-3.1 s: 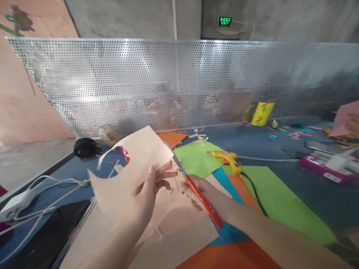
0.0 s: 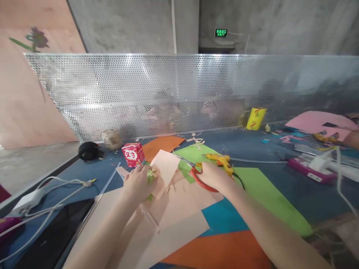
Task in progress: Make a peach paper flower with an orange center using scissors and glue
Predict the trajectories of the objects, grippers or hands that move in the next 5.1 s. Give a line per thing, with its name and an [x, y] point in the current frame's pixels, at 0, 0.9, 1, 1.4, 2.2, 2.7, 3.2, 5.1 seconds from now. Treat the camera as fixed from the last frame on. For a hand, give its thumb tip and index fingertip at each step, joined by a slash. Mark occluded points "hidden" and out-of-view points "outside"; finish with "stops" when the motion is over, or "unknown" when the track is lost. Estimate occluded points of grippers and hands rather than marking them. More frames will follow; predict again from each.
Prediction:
red and yellow handled scissors: [194, 168] [188, 167] [185, 172] [188, 169] [191, 162] [201, 153] [203, 152] [205, 151]
peach paper sheet with cut-out hole: [160, 172] [195, 196] stops
green paper strip: [150, 182] [148, 176] [149, 175] [150, 172] [152, 162] [180, 172] [185, 173] [178, 185]
left hand: [155, 176]/[154, 171] [156, 181]/[143, 167] [155, 181]/[144, 168] [149, 182]/[145, 165] [148, 165]/[143, 152] [167, 173]/[164, 165] [179, 186]/[180, 175] unknown
right hand: [188, 172]/[200, 176] [186, 171]/[193, 169] [183, 177]/[191, 173] [186, 175]/[197, 172] [186, 168]/[195, 167] [185, 162]/[196, 159] [190, 159]/[198, 157] [190, 161]/[197, 160]

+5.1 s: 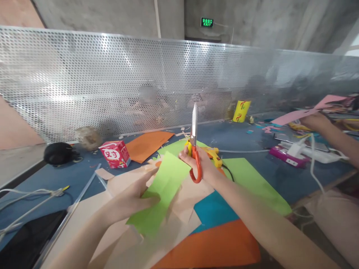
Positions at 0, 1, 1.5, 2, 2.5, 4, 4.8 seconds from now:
red and yellow handled scissors: [194, 146] [190, 150] [194, 147] [187, 153] [177, 164] stops
green paper strip: [160, 192] [161, 206] [155, 192] [150, 209] [131, 181] [143, 185] [133, 184]
right hand: [178, 158]/[185, 156] [178, 160]/[185, 156] [178, 155]/[187, 155] [172, 171]/[181, 164] [169, 179]/[177, 175] [167, 178]/[179, 178] [169, 179]/[181, 178]

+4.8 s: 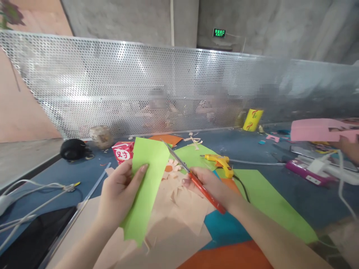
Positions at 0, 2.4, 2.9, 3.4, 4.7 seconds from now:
red and yellow handled scissors: [190, 173] [190, 173] [190, 174] [189, 175] [185, 179]
green paper strip: [145, 187] hidden hidden [137, 188] [92, 205]
right hand: [180, 185]/[192, 185] [183, 186]/[195, 185] [183, 191]/[194, 189] [182, 190]/[197, 188] [176, 190]/[189, 192]

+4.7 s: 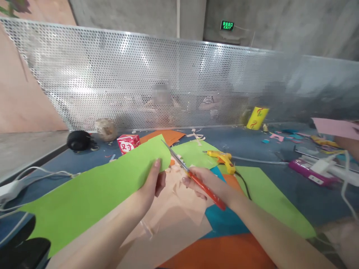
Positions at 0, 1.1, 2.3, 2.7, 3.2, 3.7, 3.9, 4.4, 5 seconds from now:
green paper strip: [101, 191] [97, 184] [99, 173] [100, 169] [104, 160] [114, 155] [143, 124] [146, 127] [144, 127]
left hand: [158, 159]/[159, 188] [159, 160]/[157, 189] [161, 166]/[147, 195] [160, 168]/[145, 197] [157, 172]/[141, 199] [156, 174]/[143, 199] [148, 152]/[147, 164] [153, 154]/[152, 164] [151, 155]/[150, 166]
right hand: [179, 182]/[191, 184] [181, 182]/[193, 184] [183, 184]/[197, 184] [183, 185]/[197, 186] [183, 187]/[198, 186] [182, 188]/[193, 187] [183, 179]/[196, 182] stops

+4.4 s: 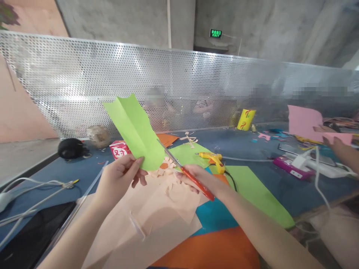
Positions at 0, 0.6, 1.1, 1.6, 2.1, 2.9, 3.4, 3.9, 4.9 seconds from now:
green paper strip: [136, 133] [135, 134] [140, 136] [147, 137] [155, 141] [158, 136] [161, 143] [166, 144] [168, 153]
left hand: [144, 159]/[143, 169] [142, 159]/[142, 170] [143, 162]/[139, 175] [144, 165]/[142, 170] [155, 171]/[144, 187] [156, 167]/[150, 186] [154, 168]/[146, 189] [138, 156]/[136, 172] [146, 161]/[148, 178]
right hand: [175, 178]/[184, 181] [174, 178]/[186, 181] [174, 180]/[187, 182] [175, 183]/[188, 183] [175, 181]/[184, 181] [173, 179]/[184, 182] [174, 181]/[184, 183] [172, 182]/[185, 184] [170, 183]/[180, 187]

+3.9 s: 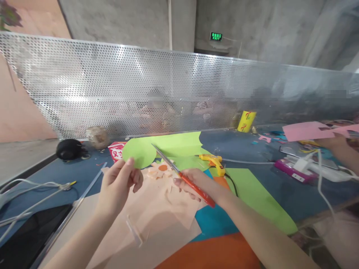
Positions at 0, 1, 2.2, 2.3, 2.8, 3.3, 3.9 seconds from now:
green paper strip: [165, 146] [168, 155] [167, 176] stops
green paper circle: hidden hidden [142, 157] [141, 154] [145, 158] [148, 163] [143, 167]
left hand: [136, 158]/[134, 175] [145, 163]/[146, 181] [142, 166]/[138, 190] [139, 163]/[137, 183] [142, 166]/[139, 188] [144, 169]/[136, 193] [136, 173]/[124, 195]
right hand: [171, 185]/[184, 187] [169, 186]/[179, 190] [172, 180]/[182, 194] [172, 180]/[182, 194] [171, 179]/[181, 192] [173, 179]/[181, 191] [174, 186]/[185, 192]

